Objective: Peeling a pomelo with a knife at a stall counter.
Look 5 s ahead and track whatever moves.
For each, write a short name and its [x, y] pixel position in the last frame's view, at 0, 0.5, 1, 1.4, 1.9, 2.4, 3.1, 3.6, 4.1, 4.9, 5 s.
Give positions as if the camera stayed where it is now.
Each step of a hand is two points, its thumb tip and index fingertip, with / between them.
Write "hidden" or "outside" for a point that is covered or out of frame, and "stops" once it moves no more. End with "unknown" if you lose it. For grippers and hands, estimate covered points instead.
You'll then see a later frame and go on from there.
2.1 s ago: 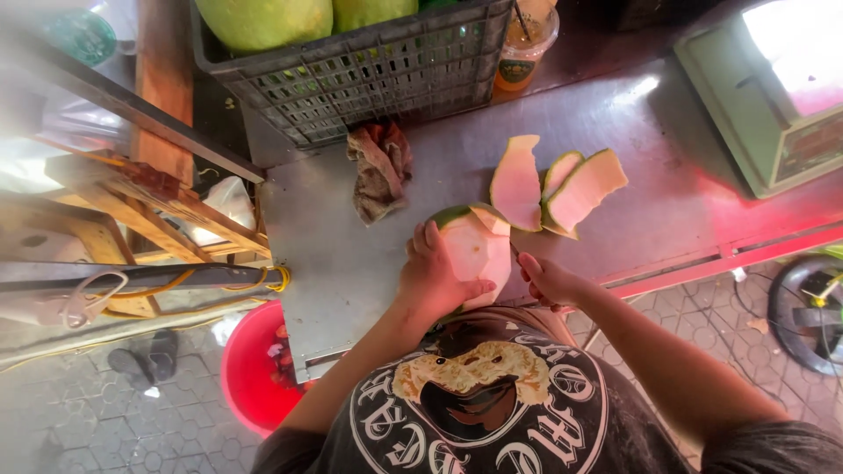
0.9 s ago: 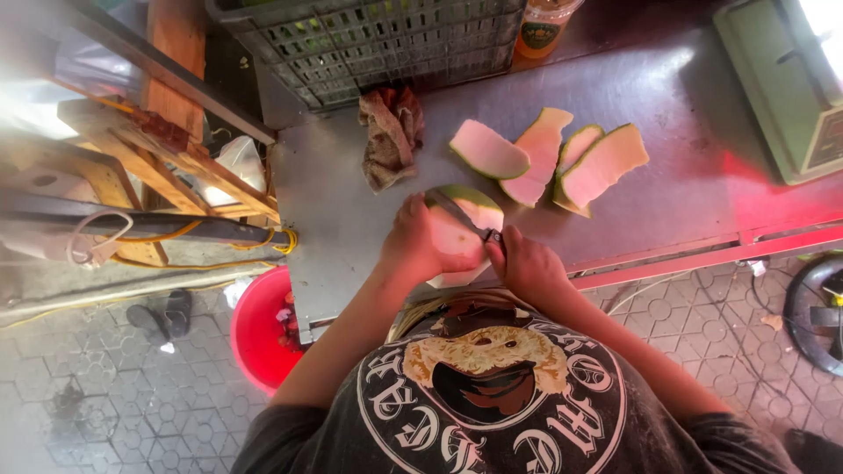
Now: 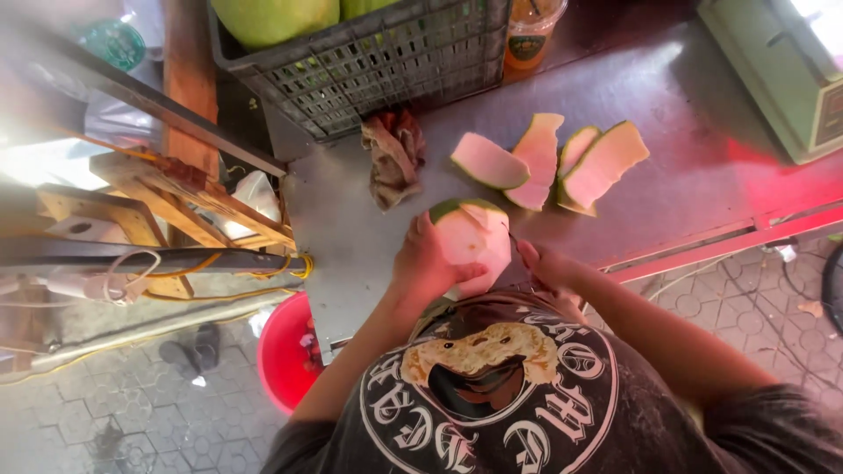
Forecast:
pomelo: [469, 245] [449, 248] [453, 241] [460, 239] [462, 245] [458, 244] [419, 271] stops
knife with wooden handle: [512, 240] [515, 248] [467, 231] [486, 229] [495, 234] [507, 244] [636, 168] [553, 139] [542, 155] [465, 150] [420, 191]
pile of pomelo peels: [553, 163] [553, 163] [553, 163] [553, 163] [553, 163] [553, 163] [553, 163] [500, 192] [491, 178] [391, 218] [363, 263]
left hand: [482, 274]/[424, 212] [447, 278]/[429, 198] [474, 267]/[421, 206] [476, 264]/[424, 204] [481, 268]/[424, 209] [478, 268]/[418, 213] [418, 219]/[414, 209] [458, 233]/[454, 205] [460, 187]/[441, 156] [423, 215]/[370, 160] [387, 266]/[332, 222]
right hand: [518, 240]/[523, 263] [529, 262]/[527, 287] [490, 256]/[507, 249] [498, 244]/[509, 240] [506, 237]/[510, 245] [510, 238]/[517, 268] [606, 192]/[617, 193] [526, 196]/[554, 179] [517, 195]/[534, 172] [459, 229]/[466, 211] [434, 264]/[435, 236]

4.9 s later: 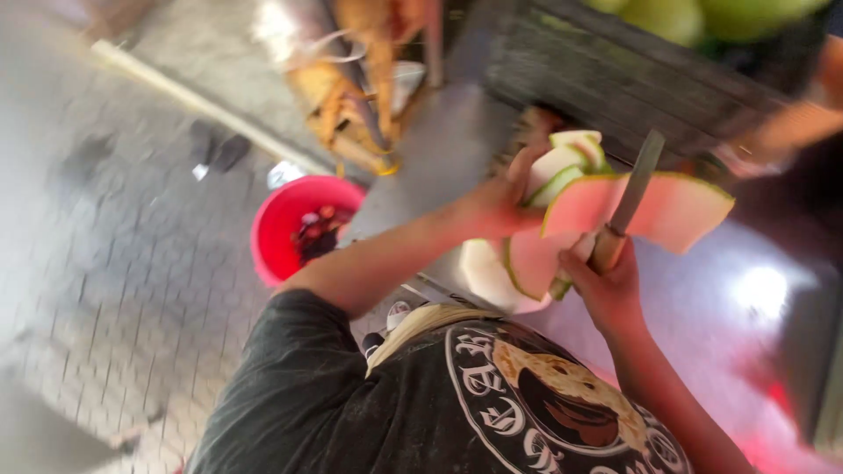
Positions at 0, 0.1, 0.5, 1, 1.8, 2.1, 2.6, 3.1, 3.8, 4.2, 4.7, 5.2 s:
pomelo: [490, 274] [490, 274] [490, 274] [490, 274] [534, 254] [521, 249] [557, 251] [561, 262] [571, 265] [581, 263] stops
knife with wooden handle: [630, 204] [563, 205] [319, 229] [424, 195] [604, 269] [596, 270] [559, 278] [550, 276] [555, 276] [560, 274] [566, 274] [538, 292]
pile of pomelo peels: [586, 211] [527, 223] [305, 263] [318, 253] hidden hidden hidden hidden hidden hidden hidden hidden
left hand: [554, 225]/[548, 147] [489, 238]/[472, 168] [305, 281]/[263, 250] [311, 249]/[294, 233] [516, 246]/[524, 193] [527, 176]/[537, 187] [527, 270]/[549, 176] [528, 285]/[552, 201] [538, 287]/[560, 204] [548, 289]/[568, 204] [548, 281]/[565, 201] [543, 280]/[559, 198]
right hand: [563, 258]/[582, 250] [521, 267]/[538, 247] [342, 285]/[341, 246] [437, 226]/[425, 221] [591, 290]/[578, 279] [594, 299]/[580, 282] [553, 319]/[564, 313] [547, 309]/[556, 312] [546, 304]/[559, 310] [555, 297]/[562, 308] [567, 283]/[553, 296] [548, 291]/[520, 303]

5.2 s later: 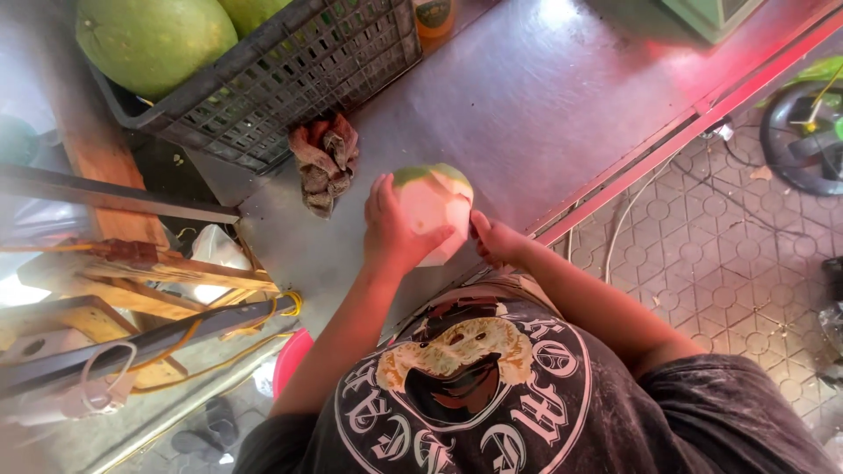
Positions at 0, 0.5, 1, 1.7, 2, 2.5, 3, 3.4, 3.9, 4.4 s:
pomelo: [432, 213] [424, 215] [429, 215] [433, 216] [432, 216] [414, 219] [422, 221] stops
knife with wooden handle: [473, 224] [481, 235] [444, 210] [471, 208] [477, 211] [468, 237] [449, 220] [456, 211] [462, 191] [463, 213]
left hand: [450, 231]/[386, 174] [435, 234]/[381, 167] [456, 230]/[388, 180] [457, 231]/[395, 180] [456, 233]/[396, 182] [435, 234]/[376, 184] [446, 241]/[376, 187] stops
right hand: [476, 216]/[475, 244] [489, 240]/[491, 264] [467, 230]/[483, 221] [473, 208]/[480, 217] [478, 207]/[486, 234] [475, 236]/[477, 261] [472, 237]/[487, 231] [466, 219]/[477, 208] [464, 197]/[478, 219] [461, 206]/[476, 239]

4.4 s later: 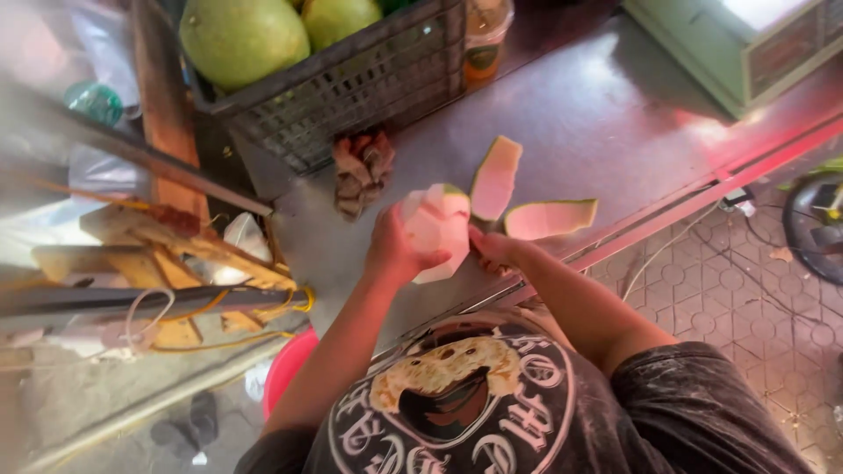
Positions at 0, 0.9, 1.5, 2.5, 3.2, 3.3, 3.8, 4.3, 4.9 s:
pomelo: [435, 232] [401, 244] [401, 244] [401, 244] [391, 260] [391, 261] [396, 259] [400, 261] [400, 265]
knife with wooden handle: [473, 234] [552, 198] [534, 149] [329, 288] [412, 251] [413, 253] [415, 237] [434, 229] [465, 256]
long green-edged peel strip: [551, 219] [533, 222] [454, 295] hidden hidden hidden hidden hidden hidden
pomelo peel strips: [495, 178] [463, 184] [480, 176] [294, 390] stops
left hand: [447, 256]/[398, 200] [455, 181]/[436, 165] [504, 185]/[475, 174] [341, 355]/[295, 349] [422, 270]/[348, 237] [416, 277]/[350, 233] [429, 269]/[357, 237] [429, 275]/[361, 240] [428, 279]/[359, 242]
right hand: [472, 227]/[482, 261] [531, 234]/[547, 231] [503, 192]/[511, 190] [351, 311]/[338, 285] [443, 261]/[445, 243] [444, 263]/[447, 245] [440, 250]/[453, 238] [442, 232]/[451, 230] [468, 250]/[479, 275]

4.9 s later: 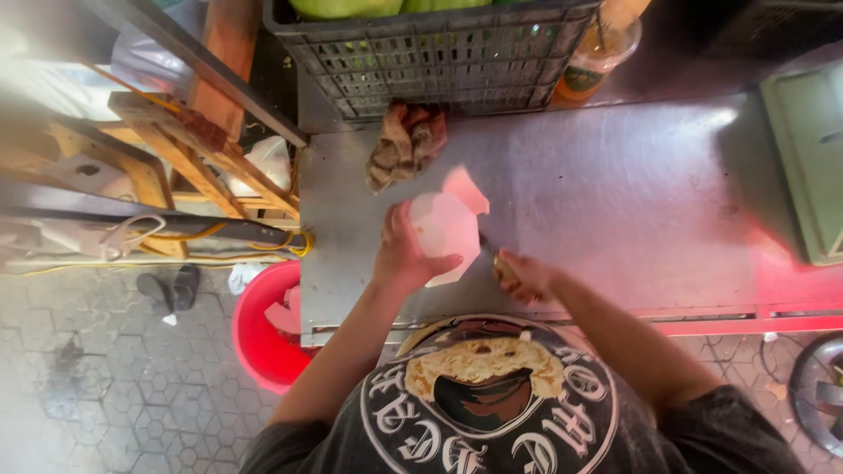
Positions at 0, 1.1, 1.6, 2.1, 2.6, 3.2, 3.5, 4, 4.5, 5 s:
pomelo: [440, 237] [446, 227] [446, 227] [446, 227] [484, 219] [477, 227] [479, 226] [486, 230] [491, 232] [487, 227]
knife with wooden handle: [491, 252] [629, 203] [550, 180] [513, 177] [544, 219] [523, 242] [516, 228] [513, 209] [526, 231] [511, 196]
thin pith slice: [466, 188] [446, 180] [273, 313] [284, 316] hidden hidden hidden hidden hidden hidden
left hand: [459, 261]/[404, 200] [429, 182]/[440, 172] [284, 333]/[280, 333] [411, 237]/[401, 235] [471, 217]/[473, 164] [486, 263]/[460, 179] [493, 250]/[464, 178] [502, 258]/[473, 185] [495, 258]/[484, 185] [501, 249]/[475, 180]
right hand: [497, 248]/[497, 275] [594, 236]/[601, 241] [538, 216]/[544, 221] [507, 202]/[510, 211] [516, 250]/[535, 234] [537, 265]/[539, 256] [533, 261]/[539, 253] [528, 232]/[536, 237] [534, 255]/[545, 250] [541, 236]/[544, 221]

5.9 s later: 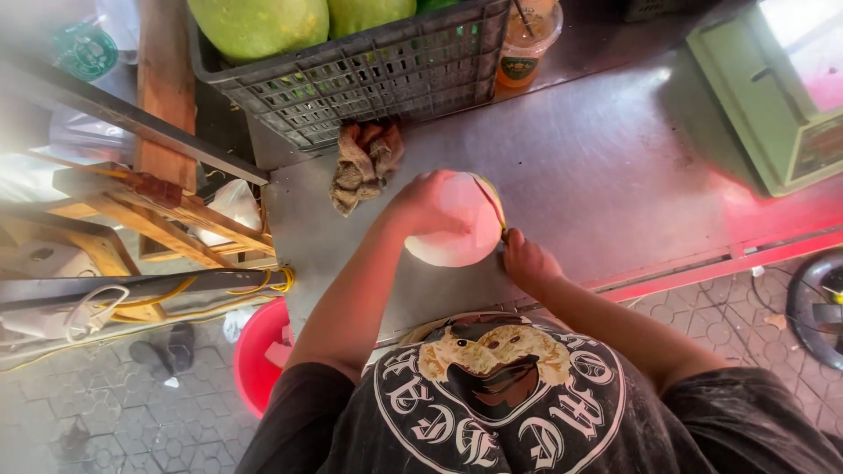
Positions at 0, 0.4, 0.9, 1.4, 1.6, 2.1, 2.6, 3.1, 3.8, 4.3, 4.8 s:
pomelo: [454, 220] [441, 238] [435, 236] [436, 239] [437, 236] [430, 239] [432, 244] [460, 247] [463, 248] [462, 247] [450, 250]
knife with wooden handle: [499, 224] [490, 235] [485, 231] [494, 251] [486, 245] [479, 239] [478, 235] [492, 246] [500, 244] [508, 246] [483, 224]
left hand: [465, 232]/[452, 170] [443, 231]/[431, 190] [444, 259]/[412, 194] [444, 256]/[418, 190] [442, 255]/[421, 190] [432, 253]/[408, 193] [444, 257]/[388, 208] [494, 269]/[432, 207] [489, 261]/[435, 207] [490, 259]/[436, 207] [462, 258]/[424, 203]
right hand: [510, 251]/[515, 243] [499, 249]/[511, 242] [503, 253]/[515, 243] [508, 269]/[514, 261] [498, 270]/[498, 259] [487, 253]/[489, 240] [511, 255]/[509, 244] [515, 277]/[528, 269] [515, 265]/[530, 265] [517, 251]/[527, 256] [501, 240]/[499, 263]

